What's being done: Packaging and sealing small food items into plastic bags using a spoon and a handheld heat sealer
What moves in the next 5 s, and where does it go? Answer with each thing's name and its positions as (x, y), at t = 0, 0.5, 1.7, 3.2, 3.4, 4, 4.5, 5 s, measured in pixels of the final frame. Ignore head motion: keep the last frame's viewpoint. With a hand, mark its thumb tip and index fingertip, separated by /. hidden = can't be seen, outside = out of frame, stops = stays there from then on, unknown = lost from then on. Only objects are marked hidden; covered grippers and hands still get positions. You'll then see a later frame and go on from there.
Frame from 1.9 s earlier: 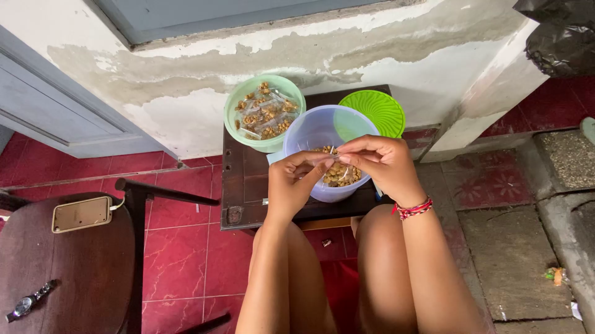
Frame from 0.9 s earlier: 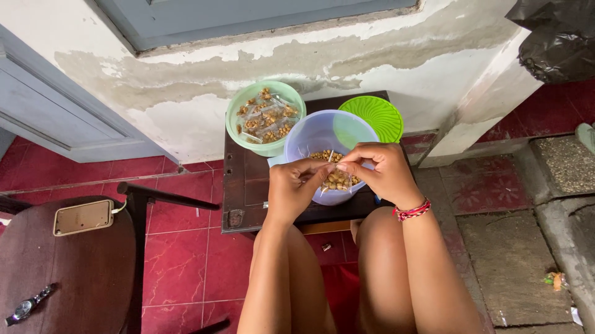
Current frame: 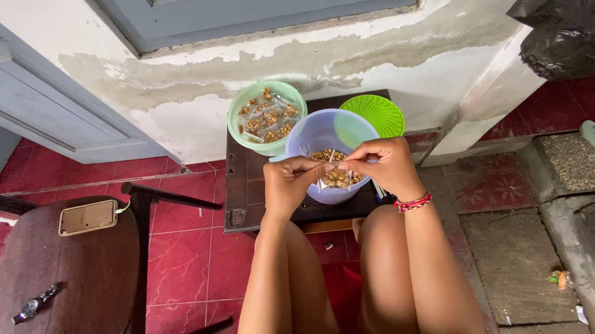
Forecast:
small clear bag of peanuts: (337, 175) (336, 176) (311, 162) (322, 172) (322, 171) (324, 173) (334, 176) (335, 174)
metal stapler with blue tip: (378, 189) (378, 189) (379, 187) (351, 138) (347, 142) (352, 139) (345, 142) (320, 148)
left hand: (329, 166)/(327, 163) (330, 172)/(328, 165) (294, 151)/(295, 144) (323, 159)/(324, 152) (322, 158)/(323, 151) (324, 162)/(323, 160) (323, 164)/(310, 144) (335, 161)/(332, 150)
right hand: (341, 165)/(345, 163) (348, 163)/(345, 160) (378, 196)/(390, 183) (333, 166)/(345, 148) (328, 170)/(337, 155) (335, 168)/(342, 152) (330, 171)/(339, 157) (317, 185)/(318, 168)

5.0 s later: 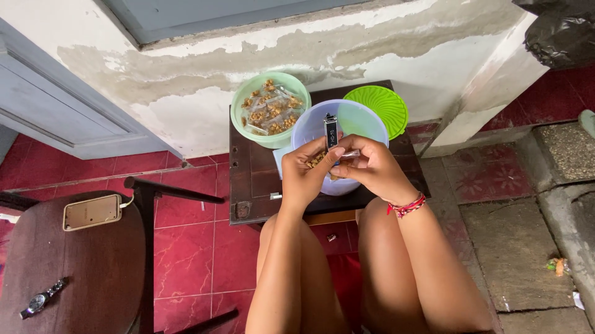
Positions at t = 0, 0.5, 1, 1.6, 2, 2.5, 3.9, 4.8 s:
metal stapler with blue tip: (331, 135) (330, 136) (330, 136) (331, 134) (361, 119) (358, 121) (352, 132) (335, 130)
left hand: (346, 149)/(342, 138) (343, 149)/(339, 140) (342, 152)/(339, 143) (346, 151)/(342, 138) (342, 152)/(335, 147) (341, 152)/(341, 153) (337, 152)/(326, 125) (346, 143)/(343, 130)
right hand: (327, 173)/(328, 156) (329, 176)/(329, 158) (327, 176)/(327, 158) (327, 173)/(328, 157) (342, 152)/(352, 146) (336, 154)/(341, 144) (342, 162)/(345, 149) (333, 169)/(335, 152)

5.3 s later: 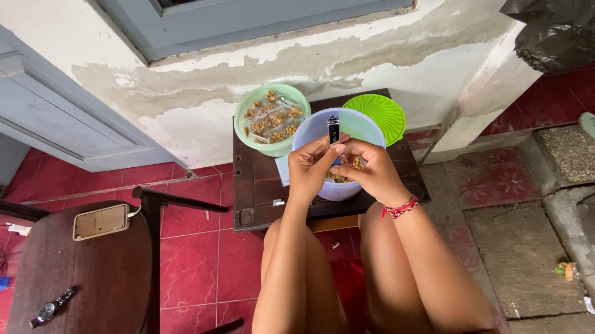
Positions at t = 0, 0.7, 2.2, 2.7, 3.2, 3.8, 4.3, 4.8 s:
small clear bag of peanuts: (348, 164) (339, 161) (349, 160) (347, 157) (348, 158) (329, 149) (334, 151) (343, 151)
metal stapler with blue tip: (334, 135) (352, 124) (375, 150) (369, 157) (369, 156) (387, 177) (386, 177) hidden
left hand: (342, 147)/(339, 137) (331, 142)/(329, 156) (340, 144)/(340, 154) (339, 148)/(338, 157) (341, 150)/(338, 158) (311, 143)/(322, 148) (315, 142)/(325, 147) (324, 142)/(333, 144)
right hand: (330, 169)/(333, 157) (340, 156)/(345, 144) (360, 138)/(363, 161) (357, 140)/(361, 164) (355, 142)/(359, 165) (384, 185)/(393, 178) (378, 182)/(391, 183) (354, 128)/(353, 139)

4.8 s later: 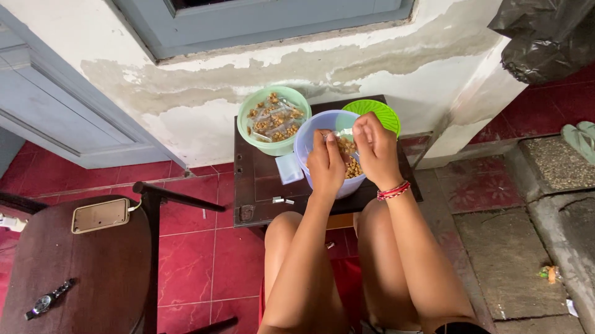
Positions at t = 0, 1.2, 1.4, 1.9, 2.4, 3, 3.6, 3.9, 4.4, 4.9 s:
small clear bag of peanuts: (346, 146) (344, 141) (345, 142) (343, 144) hidden hidden (348, 136) (348, 132) (348, 132) (256, 111)
left hand: (328, 137)/(335, 140) (331, 127)/(335, 145) (331, 127)/(337, 145) (329, 130)/(334, 147) (330, 130)/(331, 147) (332, 130)/(334, 145) (339, 125)/(338, 131) (352, 135)/(347, 129) (354, 140)/(347, 137) (254, 118)/(252, 120)
right hand: (357, 124)/(356, 134) (352, 120)/(353, 140) (358, 117)/(354, 138) (351, 124)/(355, 146) (346, 126)/(353, 148) (346, 124)/(355, 145) (360, 114)/(362, 136) (366, 114)/(367, 133) (361, 114)/(360, 130) (374, 109)/(368, 114)

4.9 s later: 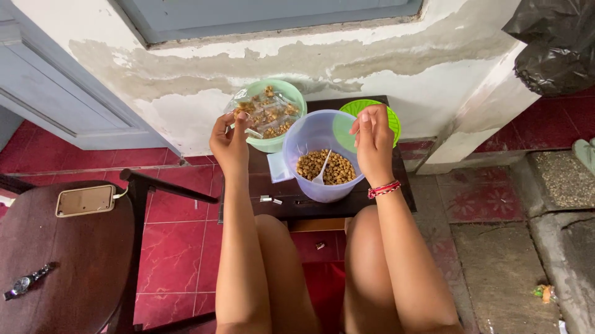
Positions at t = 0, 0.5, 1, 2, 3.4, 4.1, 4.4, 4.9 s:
small clear bag of peanuts: (244, 108) (268, 114) (275, 112) hidden hidden hidden hidden hidden
left hand: (241, 115)/(239, 117) (274, 130)/(269, 127) (282, 132)/(267, 122) (278, 164)/(277, 158) (277, 177)/(276, 175) (280, 175)/(278, 174) (279, 174)/(276, 172) (281, 170)/(275, 167)
right hand: (368, 114)/(362, 119) (345, 126)/(342, 127) (340, 133)/(337, 133) (321, 144)/(318, 146) (352, 149)/(365, 142) (347, 147)/(361, 140) stops

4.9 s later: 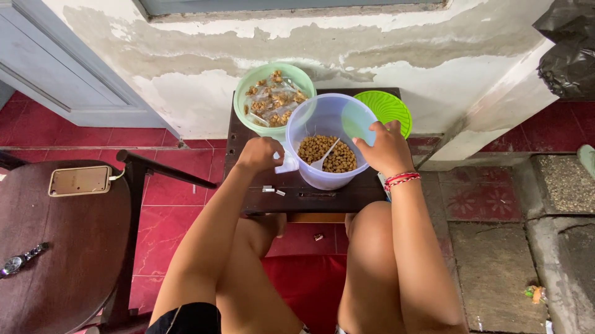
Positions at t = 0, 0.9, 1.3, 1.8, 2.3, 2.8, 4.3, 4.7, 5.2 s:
empty clear plastic bag: (284, 160) (296, 114) (332, 103) (327, 115) (354, 124) (352, 120) stops
left hand: (285, 159)/(279, 156) (300, 125)/(295, 127) (339, 124)/(334, 130) (346, 131)/(341, 139) (365, 138)/(360, 147) (348, 124)/(338, 106) (328, 114)/(329, 109) (333, 118)/(336, 119) (330, 121)/(332, 124)
right hand: (358, 140)/(372, 131) (343, 127)/(344, 108) (353, 126)/(348, 117) (358, 127)/(345, 115) (367, 125)/(363, 120) (361, 127)/(363, 114) (370, 123)/(371, 111) stops

